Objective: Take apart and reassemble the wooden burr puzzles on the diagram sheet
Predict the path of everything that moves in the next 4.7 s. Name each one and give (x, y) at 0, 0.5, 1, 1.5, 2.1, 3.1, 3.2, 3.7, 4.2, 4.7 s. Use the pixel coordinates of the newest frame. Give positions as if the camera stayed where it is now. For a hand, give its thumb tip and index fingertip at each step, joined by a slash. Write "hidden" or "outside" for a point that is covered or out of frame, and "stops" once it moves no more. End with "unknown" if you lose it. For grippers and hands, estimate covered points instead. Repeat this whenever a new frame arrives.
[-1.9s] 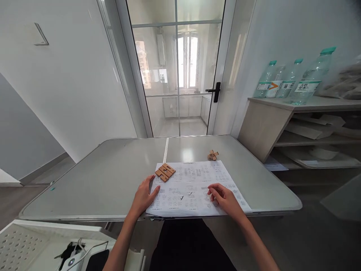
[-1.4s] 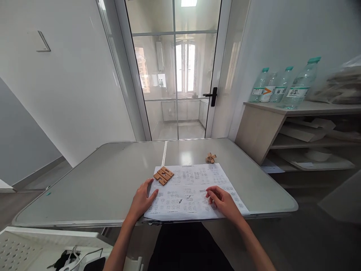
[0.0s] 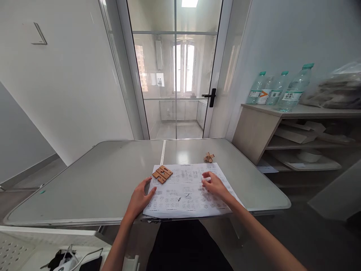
light wooden block burr puzzle: (209, 157) (209, 157) (206, 155) (205, 155) (203, 154) (193, 189) (194, 189) (198, 191) (201, 192) (195, 191)
left hand: (155, 187)/(153, 178) (154, 186)/(151, 177) (154, 185)/(150, 177) (154, 185)/(150, 177) (154, 185)/(151, 177) (195, 202)/(189, 179) (195, 202)/(190, 180) (194, 201)/(193, 182) (195, 201)/(197, 184) (195, 204)/(192, 183)
right hand: (203, 181)/(202, 177) (206, 163)/(204, 152) (203, 160)/(205, 156) unknown

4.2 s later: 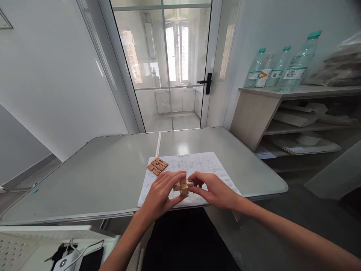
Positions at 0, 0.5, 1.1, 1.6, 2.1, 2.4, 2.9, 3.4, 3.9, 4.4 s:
light wooden block burr puzzle: (183, 185) (180, 184) (177, 184) (177, 183) (176, 187) (177, 188) (176, 181) (178, 180) (178, 174) (179, 178)
left hand: (186, 193)/(188, 175) (187, 196)/(183, 174) (181, 192)/(183, 180) (183, 194)/(180, 173) (180, 190)/(182, 189) (175, 186)/(185, 190) (169, 174)/(185, 180) (171, 174)/(185, 178) (181, 174)/(180, 169) (180, 175)/(178, 170)
right hand: (189, 188)/(188, 187) (187, 184)/(189, 187) (182, 186)/(187, 187) (184, 181)/(188, 188) (181, 188)/(185, 189) (179, 191)/(184, 189) (175, 198)/(171, 176) (176, 192)/(176, 177) (180, 179)/(181, 175) (184, 180)/(181, 174)

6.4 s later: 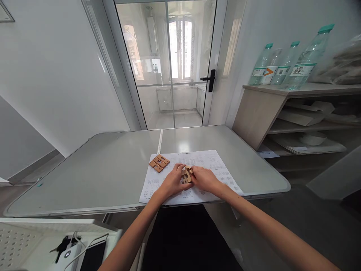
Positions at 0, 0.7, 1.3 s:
light wooden block burr puzzle: (187, 175) (182, 177) (169, 182)
left hand: (191, 185)/(189, 168) (189, 180)/(183, 170) (175, 186)/(171, 175)
right hand: (194, 176)/(193, 174) (192, 180)/(186, 179) (192, 179)/(187, 180)

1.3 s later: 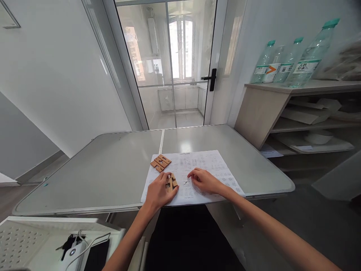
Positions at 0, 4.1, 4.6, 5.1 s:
light wooden block burr puzzle: (171, 182) (155, 173) stops
left hand: (177, 186)/(173, 175) (141, 171)/(138, 172) stops

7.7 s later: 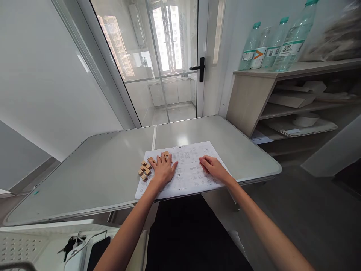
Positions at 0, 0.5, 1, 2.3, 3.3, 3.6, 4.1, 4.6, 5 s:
flat brown slotted puzzle piece: (168, 156) (180, 161) (181, 162) (183, 159) (182, 161) (182, 161) (180, 161) (180, 162) (176, 166)
flat brown notched puzzle piece: hidden (168, 160) (170, 166) (169, 166) (178, 168) stops
flat brown notched puzzle piece: (162, 157) (174, 161) (174, 168) (175, 172) hidden hidden hidden hidden hidden
left hand: (177, 162)/(170, 155) (184, 171)/(181, 158) (177, 175)/(174, 160) (165, 169)/(166, 170) (175, 172)/(177, 174) stops
right hand: (199, 158)/(202, 166) (199, 158)/(202, 166) (190, 162)/(191, 163) (186, 161)/(186, 166) (186, 166)/(182, 160) (186, 167)/(181, 157) (186, 170)/(180, 158) (186, 170)/(180, 158) (184, 174)/(175, 162)

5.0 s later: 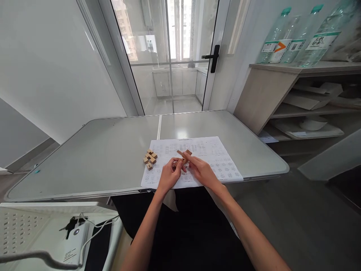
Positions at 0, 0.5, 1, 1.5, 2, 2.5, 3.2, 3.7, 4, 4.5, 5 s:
flat brown slotted puzzle piece: (184, 156) (184, 156) (183, 156) (184, 154) (195, 133) (201, 141) (190, 149) (190, 153) (188, 155) (189, 155) (194, 149)
flat brown notched puzzle piece: (185, 157) (184, 159) (185, 160) (186, 158) (192, 139) (200, 148) (191, 154) (189, 157) (188, 158) (187, 158) (189, 155)
flat brown notched puzzle piece: hidden hidden hidden hidden (183, 160) (182, 146) (178, 151) (177, 150) (176, 152) (181, 154) hidden
left hand: (184, 161)/(184, 164) (187, 162)/(186, 166) (186, 162)/(185, 166) (182, 160)/(184, 163) (183, 160)/(179, 159) (182, 148)/(181, 151) (179, 147)/(183, 146) (176, 151)/(177, 151) (175, 155)/(173, 155) (177, 147)/(185, 158) unknown
right hand: (191, 164)/(183, 152) (192, 162)/(185, 151) (191, 163)/(183, 153) (192, 160)/(184, 151) (201, 139)/(196, 130) (207, 146)/(201, 139) (198, 152)/(195, 149) (195, 154)/(193, 154) (194, 156)/(191, 157) (193, 155)/(191, 156) (196, 153)/(198, 152)

